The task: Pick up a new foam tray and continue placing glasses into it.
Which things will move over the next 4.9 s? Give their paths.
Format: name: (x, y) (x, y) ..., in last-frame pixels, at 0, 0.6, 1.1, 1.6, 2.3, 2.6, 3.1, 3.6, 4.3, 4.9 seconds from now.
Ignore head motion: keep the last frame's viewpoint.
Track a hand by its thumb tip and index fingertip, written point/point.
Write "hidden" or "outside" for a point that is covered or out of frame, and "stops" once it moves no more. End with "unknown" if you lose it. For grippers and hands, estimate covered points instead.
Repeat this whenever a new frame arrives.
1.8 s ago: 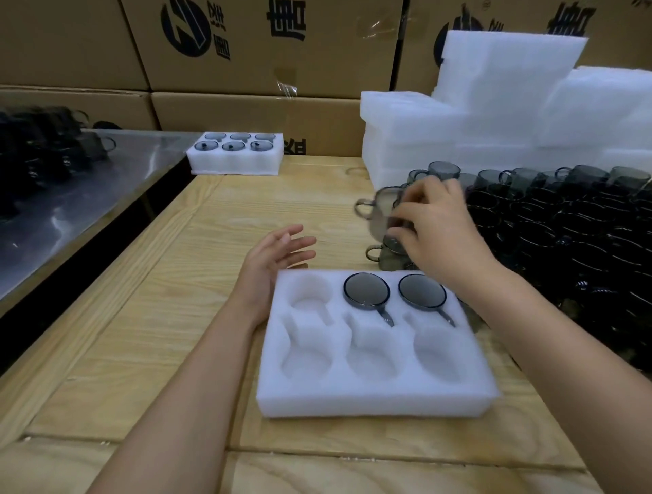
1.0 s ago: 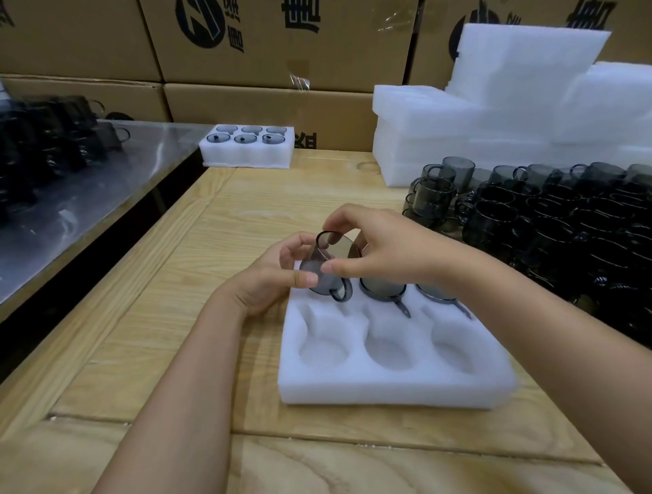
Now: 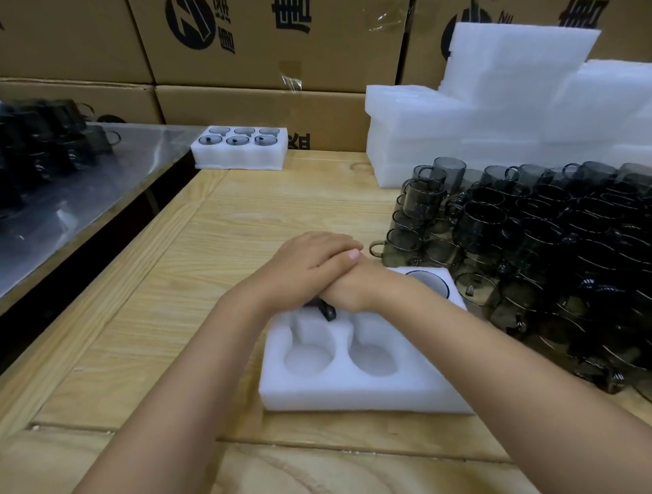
white foam tray: (369, 346) (369, 346) (377, 339) (375, 340) (373, 341) (371, 340) (371, 340) (339, 328) (357, 324) (370, 327)
smoky glass mug: (322, 305) (308, 297) (319, 280) stops
smoky glass mug: hidden hidden hidden (460, 265) (449, 335) (450, 358) (443, 341) (436, 325) stops
smoky glass mug: hidden hidden hidden hidden hidden hidden (488, 299) (466, 301) (379, 312) (376, 324)
left hand: (355, 250)/(367, 245) (316, 226)/(330, 222) (303, 258)/(309, 244) (303, 259)/(309, 244) (304, 270)/(313, 244) (304, 271)/(313, 245) (310, 278)/(320, 248) (277, 275)/(294, 242) (301, 265)/(308, 251) (381, 313)/(395, 265)
right hand: (304, 277)/(289, 258) (296, 276)/(295, 244) (467, 223)/(498, 213) (463, 270)/(463, 278) (417, 361)/(431, 347) (396, 304)/(375, 248) (379, 320)/(361, 270) (460, 324)/(467, 310) (393, 329)/(395, 334) (371, 321)/(358, 311)

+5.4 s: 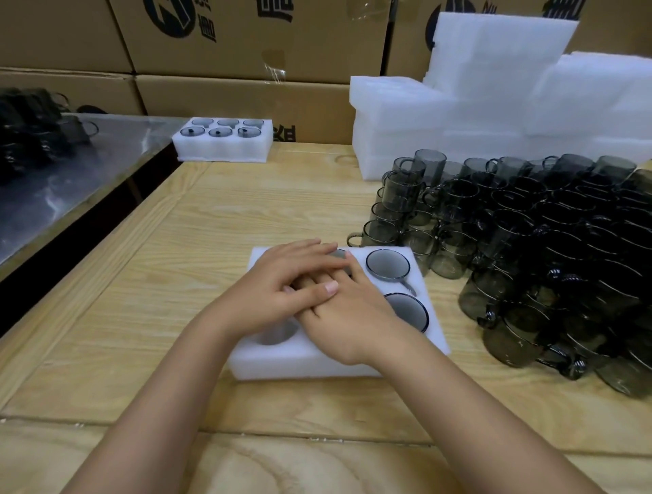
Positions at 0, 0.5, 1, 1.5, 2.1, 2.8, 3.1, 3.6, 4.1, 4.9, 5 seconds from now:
white foam tray: (336, 316) (336, 316) (337, 309) (335, 311) (335, 311) (335, 311) (335, 311) (335, 305) (285, 274) (205, 164) (203, 162)
smoky glass mug: (258, 220) (201, 156) stops
smoky glass mug: (379, 235) (376, 233) (359, 219) (289, 289) (279, 301) (221, 225) (199, 197) (168, 156) stops
left hand: (335, 285)/(352, 254) (255, 232)/(269, 222) (265, 265)/(278, 245) (277, 249)/(290, 228) (259, 264)/(281, 229) (331, 284)/(348, 259) (324, 289)/(344, 258) (367, 324)/(367, 264) (316, 323)/(310, 252) (213, 182)/(216, 157) (212, 179)/(214, 154)
right hand: (286, 292)/(281, 259) (376, 216)/(387, 224) (350, 201)/(365, 211) (268, 244)/(292, 274) (242, 319)/(251, 273) (253, 315)/(243, 270) (244, 312)/(225, 249) (364, 290)/(373, 254) (360, 250)/(344, 232) (318, 280)/(321, 268) (318, 281)/(321, 272)

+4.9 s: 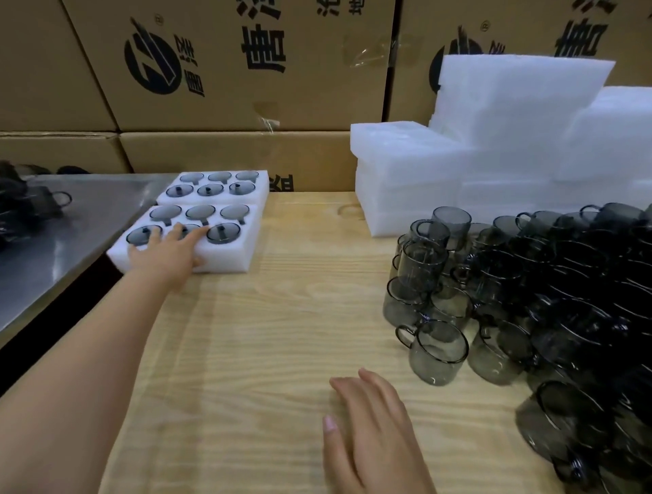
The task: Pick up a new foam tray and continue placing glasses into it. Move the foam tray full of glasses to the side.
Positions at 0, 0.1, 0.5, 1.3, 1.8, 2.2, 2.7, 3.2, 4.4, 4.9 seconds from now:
white foam tray: (411, 151) (411, 151) (411, 151) (382, 132) (252, 373) (272, 392) (330, 456) (318, 461) (322, 462) (324, 466)
smoky glass mug: (437, 352) (437, 352) (437, 352) (437, 352) (437, 352) (437, 352) (437, 352) (451, 362) (412, 456) outside
left hand: (200, 253)/(203, 223) (199, 249)/(201, 219) (199, 246)/(202, 219) (409, 179)/(394, 156) (359, 426)/(334, 394) (152, 317)/(169, 302) (253, 354)/(276, 320) (256, 370)/(277, 327) (251, 372)/(276, 334) (278, 338)/(285, 312)
right hand: (330, 416)/(331, 385) (329, 417)/(332, 389) (316, 423)/(318, 385) (323, 428)/(323, 392) (374, 414)/(365, 365) (352, 419)/(349, 408) (426, 384)/(466, 437) (418, 332)/(457, 320) (402, 407)/(424, 409) (370, 407)/(370, 336)

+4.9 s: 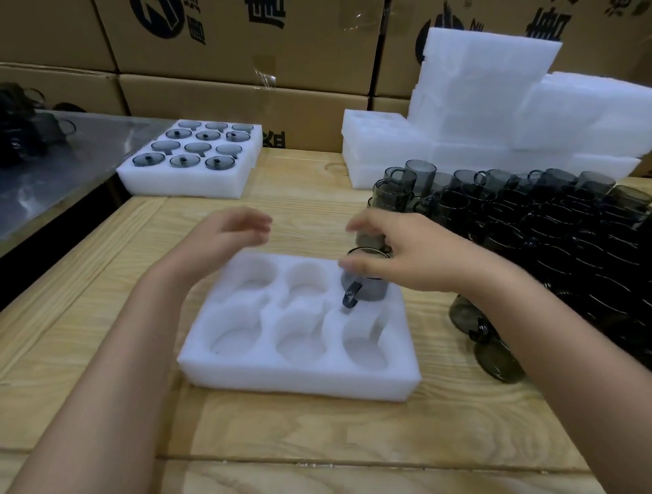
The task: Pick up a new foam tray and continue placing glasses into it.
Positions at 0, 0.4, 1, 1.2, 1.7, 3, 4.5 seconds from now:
white foam tray: (302, 324) (302, 324) (296, 322) (315, 316) (358, 313) (349, 317) (355, 311)
smoky glass mug: (365, 275) (361, 286) (356, 299) (370, 290) (397, 265) stops
smoky glass mug: (389, 198) (389, 198) (389, 198) (389, 198) (382, 200) (351, 255) (341, 264)
left hand: (270, 238)/(276, 221) (395, 264)/(399, 252) (251, 242)/(267, 228) (253, 262)/(272, 238) (290, 251)/(299, 236) (331, 270)/(344, 246) (281, 252)/(295, 237)
right hand: (337, 262)/(342, 232) (332, 294)/(325, 249) (322, 264)/(316, 249) (336, 248)/(336, 247) (388, 201)/(388, 193) (324, 250)/(346, 230) (371, 226)/(375, 215)

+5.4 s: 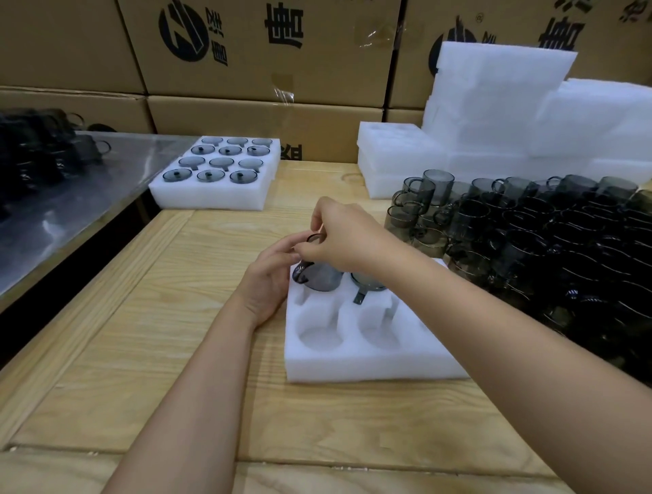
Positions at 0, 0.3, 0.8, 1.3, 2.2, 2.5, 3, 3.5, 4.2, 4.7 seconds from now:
white foam tray: (379, 321) (378, 321) (381, 321) (367, 314) stops
smoky glass mug: (319, 267) (317, 274) (310, 284) (310, 268) stops
smoky glass mug: hidden hidden hidden hidden (476, 282) (476, 296) (467, 317) (454, 320) (438, 323) (442, 322)
smoky glass mug: hidden hidden hidden hidden hidden (435, 243) (435, 243) (435, 243) (435, 243) (421, 246)
left hand: (296, 258)/(320, 238) (300, 241)/(322, 244) (307, 279)/(320, 233) (298, 266)/(304, 235) (366, 252)/(370, 208) (446, 319)/(438, 276) (431, 338)/(416, 291) (456, 335)/(456, 270) (311, 280)/(310, 249) (309, 276)/(310, 250)
right hand: (295, 244)/(314, 229) (294, 264)/(307, 260) (278, 292)/(292, 247) (439, 205)/(461, 195) (434, 247)/(455, 233) (429, 251)/(442, 272) (406, 274)/(442, 293) (388, 319)/(381, 257) (382, 286)/(378, 259) (409, 249)/(414, 238)

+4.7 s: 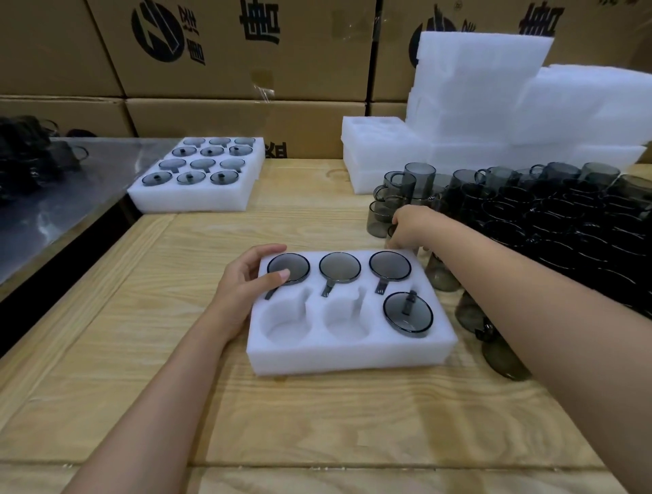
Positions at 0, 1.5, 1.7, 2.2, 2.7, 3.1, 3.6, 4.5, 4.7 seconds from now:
smoky glass mug: (401, 240) (346, 320) stops
smoky glass mug: hidden (448, 270) (448, 270) (448, 270) (442, 269) (430, 259) (286, 300) (269, 320) hidden
left hand: (287, 276)/(288, 250) (289, 256)/(291, 228) (372, 298)/(391, 266) (303, 250)/(317, 244) (277, 278)/(282, 248) (278, 275)/(282, 248) (270, 267)/(277, 248) (271, 250)/(292, 232) (315, 289)/(327, 268)
right hand: (391, 245)/(396, 232) (287, 275)/(303, 249) (305, 315)/(293, 269) (292, 299)/(295, 260) (443, 261)/(438, 248) (434, 244)/(434, 240) (277, 267)/(293, 273) (254, 297)/(264, 283) (255, 321)/(250, 278)

